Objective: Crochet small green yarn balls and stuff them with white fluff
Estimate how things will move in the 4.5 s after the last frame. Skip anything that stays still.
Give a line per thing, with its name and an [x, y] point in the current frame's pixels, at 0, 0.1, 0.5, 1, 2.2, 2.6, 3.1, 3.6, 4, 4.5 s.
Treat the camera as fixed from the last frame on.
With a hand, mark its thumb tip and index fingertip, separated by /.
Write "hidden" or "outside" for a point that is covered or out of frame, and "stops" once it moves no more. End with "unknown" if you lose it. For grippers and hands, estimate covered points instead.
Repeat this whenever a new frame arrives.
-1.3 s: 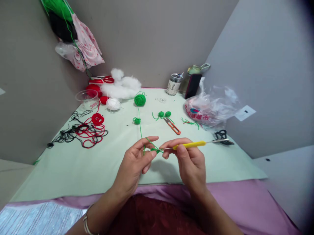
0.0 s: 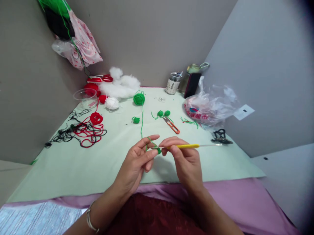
yellow-handled crochet hook: [186, 146] [188, 148] [186, 140] [189, 165] [191, 149] [175, 175] [188, 147] [193, 149] [192, 160] [196, 149]
left hand: [160, 148]/[159, 136] [163, 149]/[161, 138] [159, 148]/[160, 139] [161, 151]/[157, 138] [155, 147]/[154, 132] [160, 147]/[157, 135] [163, 150]/[161, 138] [159, 149]/[158, 137] [157, 152]/[160, 144] [157, 147]/[156, 136]
right hand: [173, 143]/[165, 145] [170, 145]/[162, 146] [178, 139]/[170, 144] [168, 156]/[158, 154] [177, 148]/[169, 149] [162, 156]/[154, 151] [171, 145]/[164, 145] [176, 147]/[166, 148] [169, 154]/[161, 153] [179, 146]/[171, 146]

